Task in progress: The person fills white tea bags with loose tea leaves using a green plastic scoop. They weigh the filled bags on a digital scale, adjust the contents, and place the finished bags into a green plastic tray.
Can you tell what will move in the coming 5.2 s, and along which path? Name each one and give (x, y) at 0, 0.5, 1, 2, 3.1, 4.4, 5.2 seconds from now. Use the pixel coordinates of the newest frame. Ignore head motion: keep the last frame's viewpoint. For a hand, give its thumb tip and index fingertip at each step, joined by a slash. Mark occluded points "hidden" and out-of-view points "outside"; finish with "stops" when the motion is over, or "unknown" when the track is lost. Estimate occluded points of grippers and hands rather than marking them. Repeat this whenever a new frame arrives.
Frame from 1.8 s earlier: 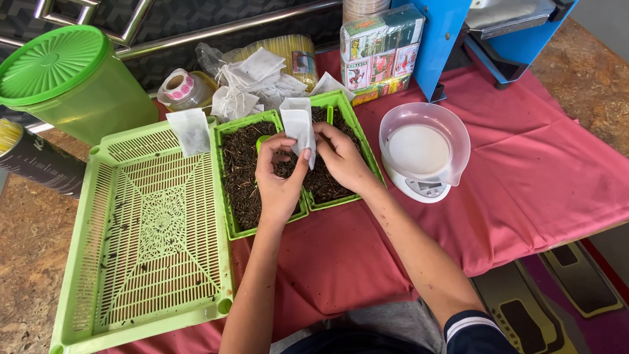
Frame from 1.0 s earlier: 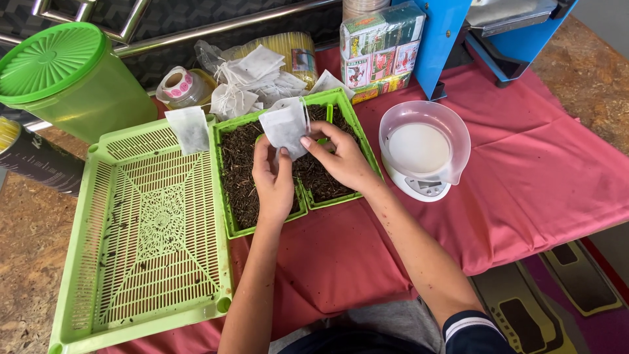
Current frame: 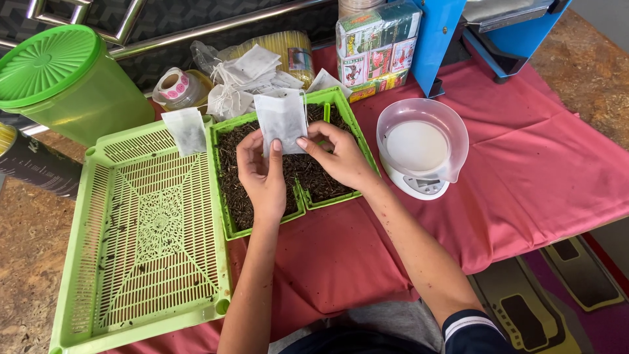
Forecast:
white filled tea bag: (282, 123) (290, 112) (287, 112) (294, 113) (296, 137) (184, 145) (183, 130)
white filled tea bag: (186, 131) (186, 131) (186, 131) (186, 131) (186, 131) (147, 147) (153, 142)
left hand: (276, 144)/(262, 132) (284, 144)/(279, 135) (282, 146)/(278, 138) (281, 147)/(281, 144) (291, 147)/(288, 142) (150, 146)/(145, 147) (195, 88)/(182, 75)
right hand: (301, 141)/(300, 138) (312, 131)/(309, 127) (303, 137)/(300, 134) (303, 138)/(300, 125) (298, 138)/(298, 129) (151, 136)/(148, 133) (245, 59)/(253, 56)

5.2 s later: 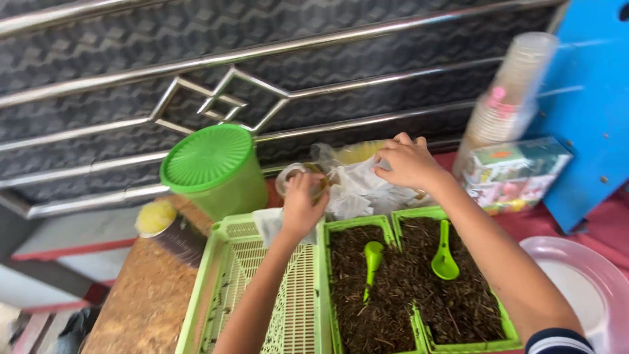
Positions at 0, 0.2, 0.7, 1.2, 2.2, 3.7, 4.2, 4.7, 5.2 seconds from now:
white drawstring tea bag: (368, 177) (378, 176) (377, 179) (374, 171) (412, 195) (427, 267) (428, 279) (433, 292) (424, 289)
left hand: (329, 192)/(321, 180) (375, 196)/(368, 178) (367, 169)/(364, 166) (366, 179)/(366, 172) (402, 189)/(398, 186) (427, 281)/(435, 274) (413, 289)/(430, 269) (423, 292)/(437, 271) (415, 278)/(414, 269)
right hand: (375, 170)/(380, 166) (394, 186)/(391, 168) (389, 170)/(389, 168) (377, 184)/(375, 165) (423, 194)/(422, 189) (443, 294)/(449, 292) (452, 296)/(454, 298) (459, 315)/(464, 318) (456, 297)/(455, 299)

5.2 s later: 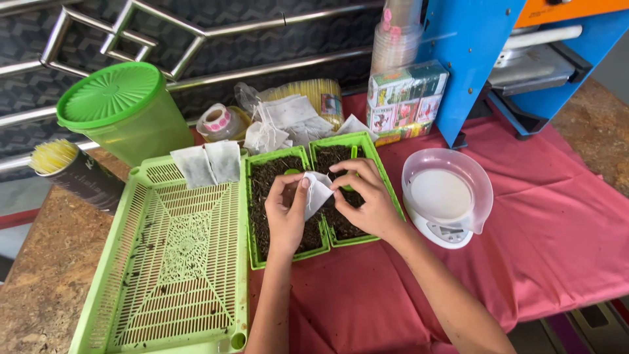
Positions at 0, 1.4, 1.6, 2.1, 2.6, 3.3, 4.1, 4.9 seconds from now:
white drawstring tea bag: (316, 193) (328, 190) (329, 188) (322, 187) (317, 186) (310, 183) (311, 184) (316, 192)
green plastic scoop: (352, 162) (352, 162) (352, 162) (352, 162) (352, 162) (353, 177) (349, 159) (358, 167)
left hand: (305, 182)/(305, 175) (318, 187)/(307, 184) (312, 184)/(310, 181) (307, 183)/(311, 175) (300, 181)/(302, 174) (293, 181)/(297, 173) (299, 190)/(311, 179) (311, 196)/(317, 187)
right hand: (338, 192)/(333, 191) (337, 180)/(332, 174) (340, 177)/(332, 172) (342, 179)/(327, 172) (348, 172)/(341, 161) (347, 160)/(357, 142) (353, 170)/(351, 162) (357, 159)/(361, 166)

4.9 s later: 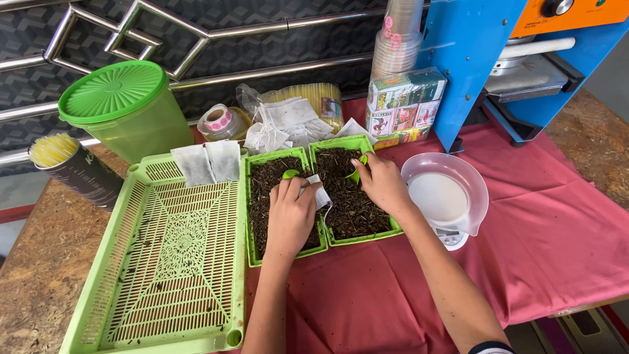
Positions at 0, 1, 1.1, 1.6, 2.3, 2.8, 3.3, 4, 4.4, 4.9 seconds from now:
green plastic scoop: (358, 169) (364, 170) (362, 170) (359, 170) (360, 169) (357, 170) (352, 172) (345, 171) stops
left hand: (311, 196)/(318, 187) (311, 190)/(315, 187) (311, 190)/(314, 187) (310, 189)/(317, 185) (315, 190)/(320, 188) (319, 191)/(324, 189) (321, 190)/(325, 188) (319, 190)/(324, 186) (336, 196)/(318, 169) (337, 198)/(320, 174)
right hand: (357, 162)/(361, 168) (369, 154)/(365, 168) (371, 153)/(367, 165) (375, 151)/(368, 162) (369, 150)/(362, 161) (363, 152)/(357, 164) (356, 159)/(349, 171) (345, 162)/(340, 170) (353, 159)/(347, 169) (343, 164)/(339, 172)

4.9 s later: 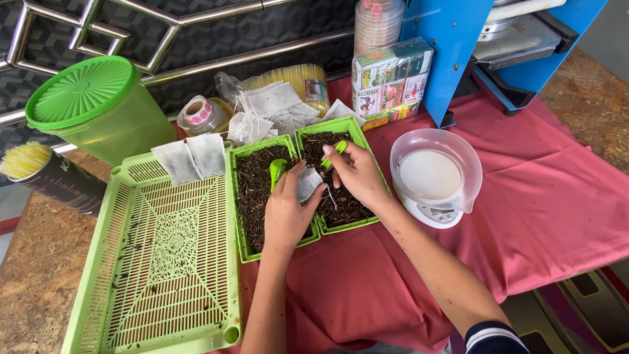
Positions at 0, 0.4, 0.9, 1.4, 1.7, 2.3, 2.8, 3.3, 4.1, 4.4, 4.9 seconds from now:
white drawstring tea bag: (308, 183) (308, 182) (300, 182) (298, 182) (299, 181) (298, 181) (294, 183) (292, 183) (291, 181) (290, 182) (284, 182)
green plastic scoop: (330, 157) (327, 158) (323, 158) (312, 167) (314, 165) (314, 164) (308, 168) (305, 167) (314, 158) (331, 149) (335, 143)
left hand: (325, 186)/(305, 162) (325, 186)/(305, 161) (317, 188)/(292, 172) (315, 190)/(293, 168) (312, 191)/(293, 168) (310, 189)/(290, 169) (307, 188)/(290, 169) (307, 187)/(287, 169) (306, 183)/(289, 169) (304, 183)/(289, 166) (296, 175)/(288, 161)
right hand: (328, 150)/(326, 158) (331, 147)/(321, 155) (329, 150)/(320, 156) (320, 159)/(308, 160) (326, 156)/(313, 157) (331, 152)/(317, 156) (309, 168)/(299, 162) (314, 166)/(301, 158) (330, 162)/(319, 150) (335, 149)/(334, 142) (344, 150)/(339, 139)

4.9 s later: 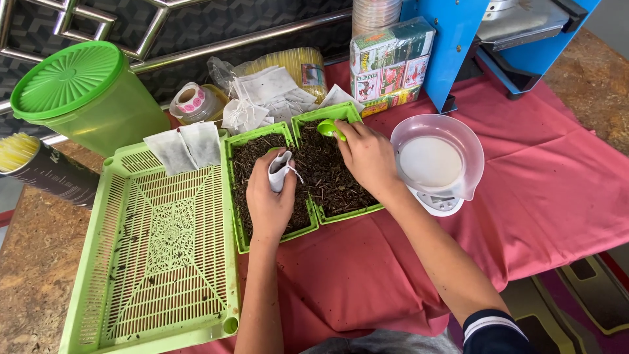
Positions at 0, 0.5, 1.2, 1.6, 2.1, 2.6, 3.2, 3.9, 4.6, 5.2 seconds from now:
white drawstring tea bag: (279, 171) (263, 169) stops
green plastic scoop: (331, 130) (304, 142) (302, 154) (303, 158) (308, 165) (328, 161) (314, 169) (321, 172) (328, 175) (319, 162)
left hand: (291, 163)/(282, 150) (275, 160)/(264, 149) stops
right hand: (341, 138)/(336, 126) (316, 155)/(302, 140) (309, 161)/(300, 152) (311, 163)/(302, 158) (317, 168)/(306, 165) (335, 163)/(324, 163) (323, 169)/(310, 169) (329, 168)/(316, 169) (334, 172)/(324, 174) (327, 160)/(317, 159)

